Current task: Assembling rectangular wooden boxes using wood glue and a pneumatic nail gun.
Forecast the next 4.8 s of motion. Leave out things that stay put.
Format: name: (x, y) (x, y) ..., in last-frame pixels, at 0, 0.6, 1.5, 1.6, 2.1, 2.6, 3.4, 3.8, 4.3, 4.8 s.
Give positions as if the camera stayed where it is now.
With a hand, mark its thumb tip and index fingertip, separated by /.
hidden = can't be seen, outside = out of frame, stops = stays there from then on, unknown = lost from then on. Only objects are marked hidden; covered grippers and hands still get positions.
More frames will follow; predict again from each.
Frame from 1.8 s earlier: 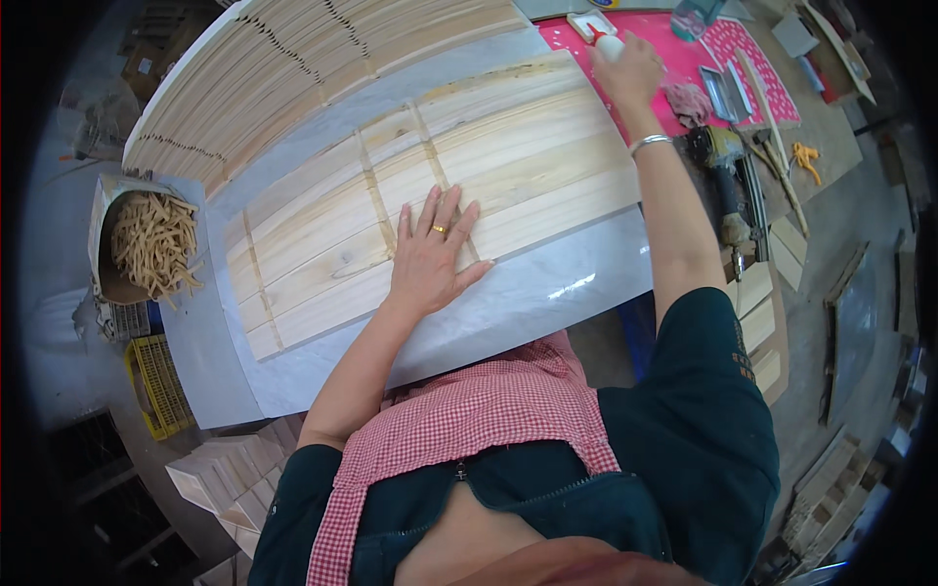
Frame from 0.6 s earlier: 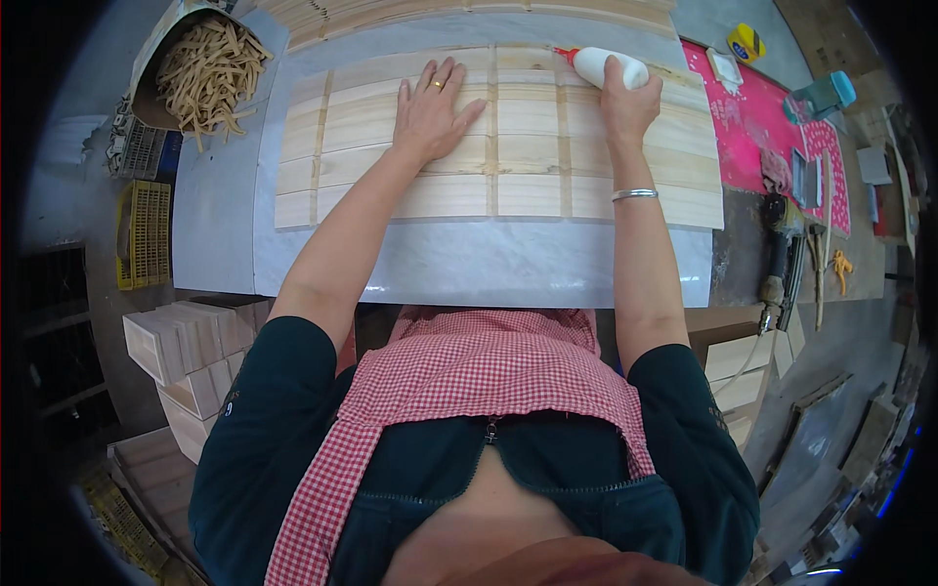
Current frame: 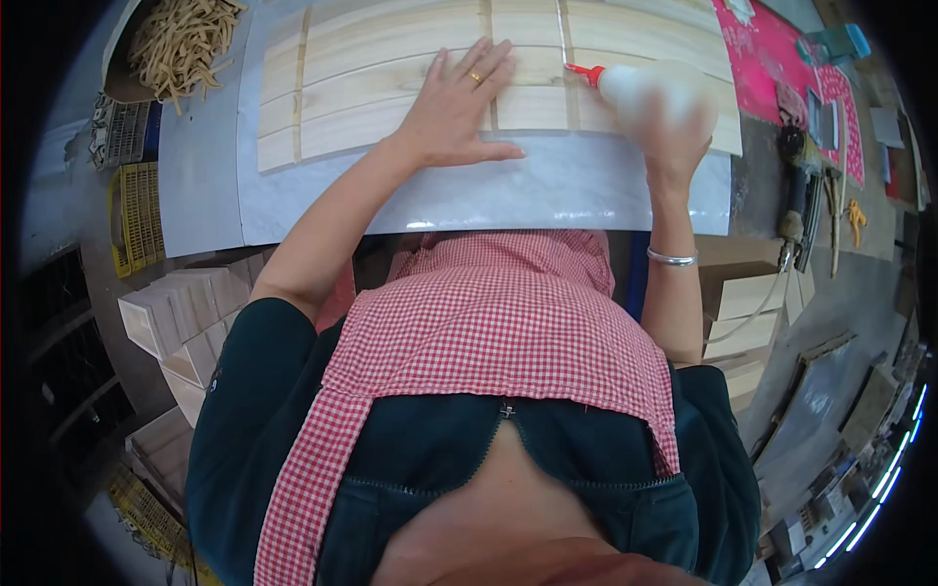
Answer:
white glue bottle with red nozzle: (645, 92) (651, 137) (593, 111) (589, 112) (578, 77) (617, 66) outside (625, 11) (651, 151) (577, 0)
crumpled pink rag: (791, 103) (756, 83) (648, 47) (647, 50) (789, 76) (788, 87) stops
left hand: (515, 115)/(503, 50) (563, 141)/(546, 85) (630, 121)/(620, 94) (617, 120)/(612, 85) (606, 56)/(595, 38) (608, 36)/(617, 43) (451, 137)/(436, 63) (453, 138)/(438, 64) stops
right hand: (652, 94)/(673, 97) (664, 154)/(680, 142) (641, 43)/(650, 38) (640, 48)/(646, 49) (801, 85)/(813, 96) (600, 93)/(642, 75) outside (633, 0)/(655, 17) (662, 145)/(680, 146) outside/(603, 8)

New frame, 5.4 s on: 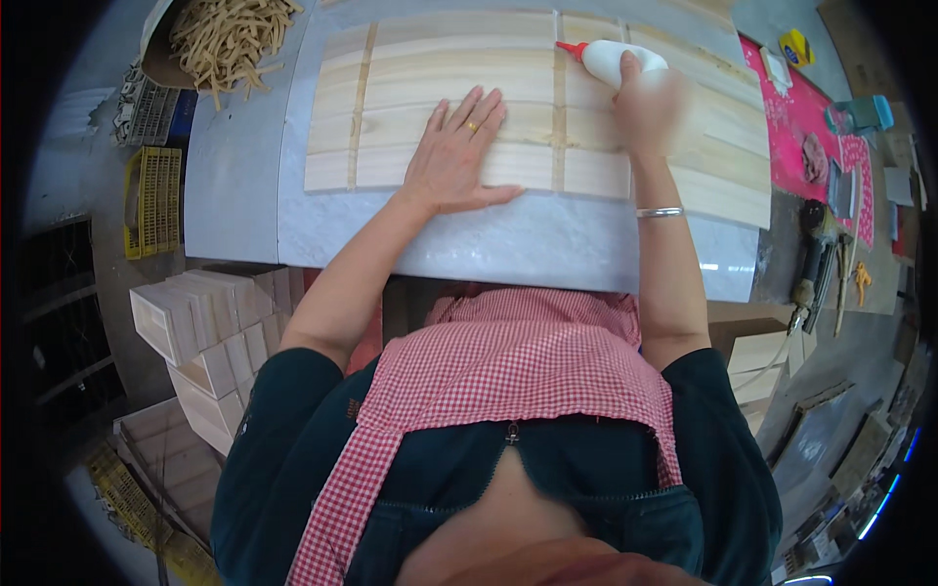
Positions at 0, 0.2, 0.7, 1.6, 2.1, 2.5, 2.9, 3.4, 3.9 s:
white glue bottle with red nozzle: (621, 63) (627, 109) (633, 211) (425, 21) (419, 36) (412, 96) (398, 173) (673, 104) (790, 106)
left hand: (514, 185)/(503, 106) (513, 183)/(504, 104) (505, 148)/(507, 100) (360, 70)/(356, 48) (355, 69)/(352, 47) (349, 110)/(346, 85) (356, 108)/(357, 87) (335, 119)/(336, 93) (431, 200)/(433, 150)
right hand: (626, 56)/(647, 69) (632, 100)/(654, 108) (640, 213)/(660, 207) (425, 10)/(460, 15) (418, 31)/(456, 30) (411, 88)/(447, 76) (401, 170)/(432, 144) (660, 127)/(702, 116) (782, 108)/(803, 123)

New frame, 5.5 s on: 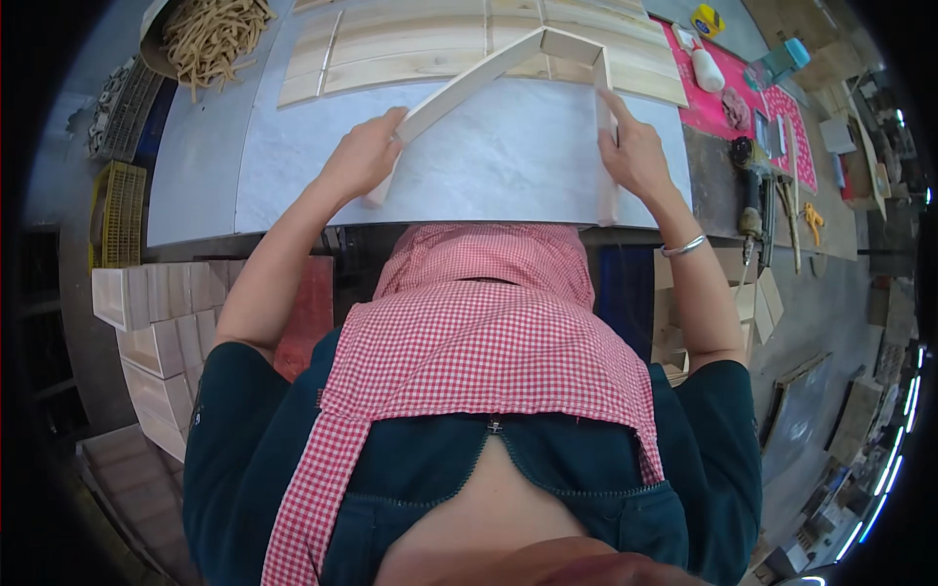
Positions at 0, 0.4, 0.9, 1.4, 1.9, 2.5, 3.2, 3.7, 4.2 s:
grooved wooden strip that folds into a box frame: (506, 60) (538, 125) (550, 134) (551, 137) (558, 142) (560, 139) (556, 142) (558, 141) (528, 153)
left hand: (398, 140)/(398, 124) (444, 129)/(448, 114) (459, 125)/(460, 105) (466, 182)/(438, 103) (458, 178)/(449, 108) (466, 176)/(454, 109) (470, 182)/(460, 110) (464, 181)/(455, 112) (453, 185)/(443, 120)
right hand: (605, 132)/(607, 120) (528, 167)/(534, 145) (520, 173)/(535, 163) (503, 179)/(526, 164) (439, 173)/(475, 168) (449, 197)/(449, 169) (467, 181)/(472, 163) (457, 178)/(466, 169) (462, 192)/(449, 177)

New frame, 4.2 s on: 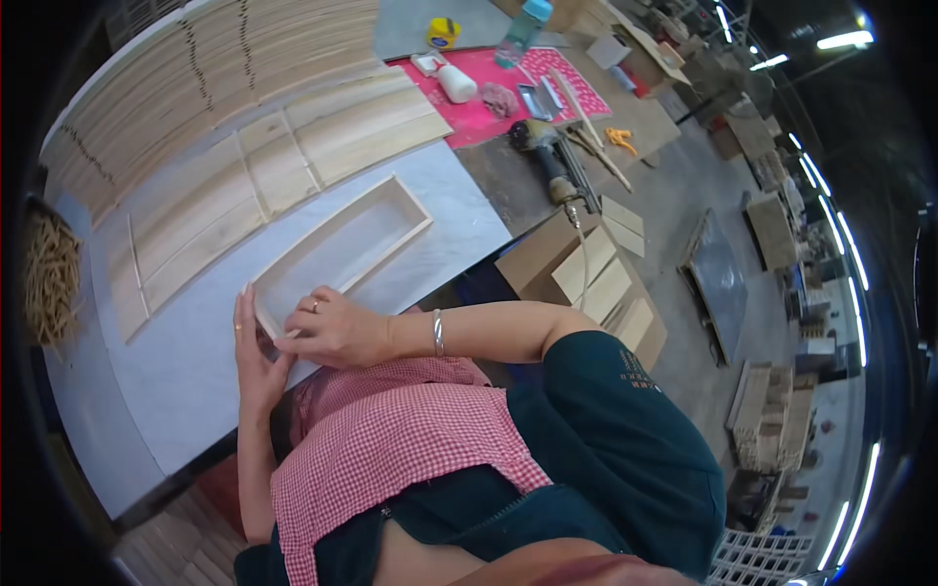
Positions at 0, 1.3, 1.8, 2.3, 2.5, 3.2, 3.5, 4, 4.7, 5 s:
grooved wooden strip that folds into a box frame: (340, 258) (332, 216) (384, 152) (364, 175) (361, 177) (362, 187) (361, 189) (357, 191) (345, 178) (345, 180)
pneumatic nail gun: (550, 158) (547, 151) (561, 190) (446, 286) (443, 279) (450, 273) (452, 272) (455, 266) (443, 267) (436, 273)
left hand: (295, 340)/(254, 288) (281, 328)/(238, 266) (322, 251)/(279, 191) (337, 258)/(280, 201) (337, 263)/(283, 206) (339, 265)/(285, 216) (337, 267)/(285, 217) (335, 268)/(284, 221) (313, 246)/(281, 219) (313, 247)/(282, 223)
right hand: (304, 345)/(287, 340) (532, 164)/(544, 157) (523, 226)/(530, 217) (426, 335)/(429, 304) (428, 328)/(432, 296) (433, 319)/(441, 288) (435, 322)/(439, 286) (441, 323)/(437, 283) (449, 332)/(432, 290) (436, 341)/(427, 290)

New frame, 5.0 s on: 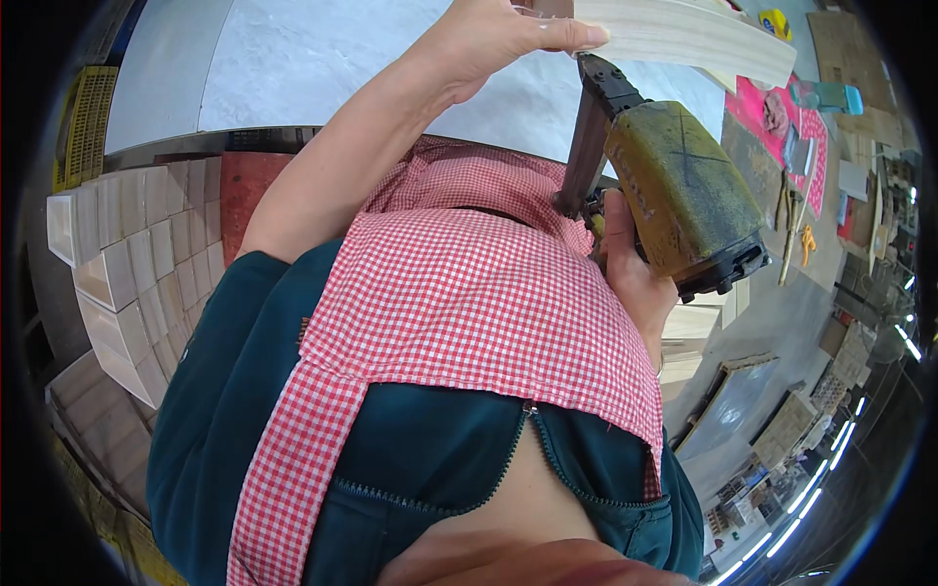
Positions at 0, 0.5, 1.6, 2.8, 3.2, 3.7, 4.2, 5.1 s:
white glue bottle with red nozzle: hidden hidden (760, 59) (861, 191) (868, 226) (679, 68) (523, 27) outside
grooved wooden strip that folds into a box frame: (677, 35) (649, 34) (506, 68) (549, 51) (547, 39) (539, 39) stops
pneumatic nail gun: (668, 180) (727, 183) (750, 195) stops
left hand: (605, 45)/(565, 1) (561, 40)/outside (378, 102)/(373, 30) outside outside/(543, 3) (538, 81)/(552, 55) (540, 127)/(549, 78) (544, 136)/(555, 82)
right hand: (601, 227)/(638, 182) (672, 203)/(704, 200) (739, 69)/(758, 89) (869, 231)/(861, 197) (878, 280)/(872, 233) (721, 85)/(719, 73) (531, 42)/(569, 4) outside

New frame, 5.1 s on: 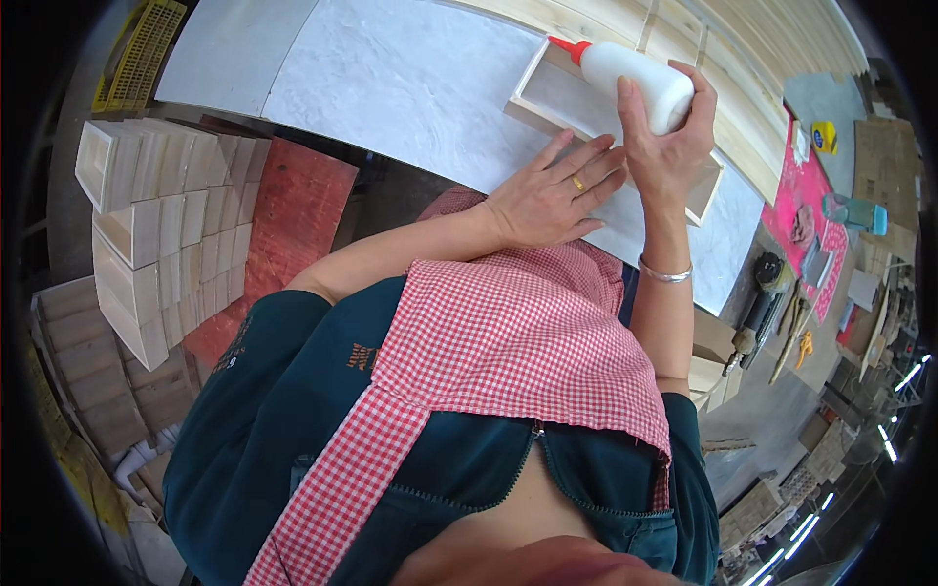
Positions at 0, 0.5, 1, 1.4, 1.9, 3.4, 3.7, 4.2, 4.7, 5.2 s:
white glue bottle with red nozzle: (633, 84) (682, 124) (734, 192) (755, 230) (755, 249) (659, 194) (698, 238) (734, 288) (748, 260) (802, 218)
right hand: (621, 87)/(671, 66) (673, 123)/(720, 114) (730, 190)/(766, 193) (754, 226)/(783, 234) (756, 246)/(782, 252) (662, 193)/(700, 185) (706, 239)/(732, 234) (742, 288)/(760, 290) (754, 262)/(770, 267) (799, 220)/(808, 238)

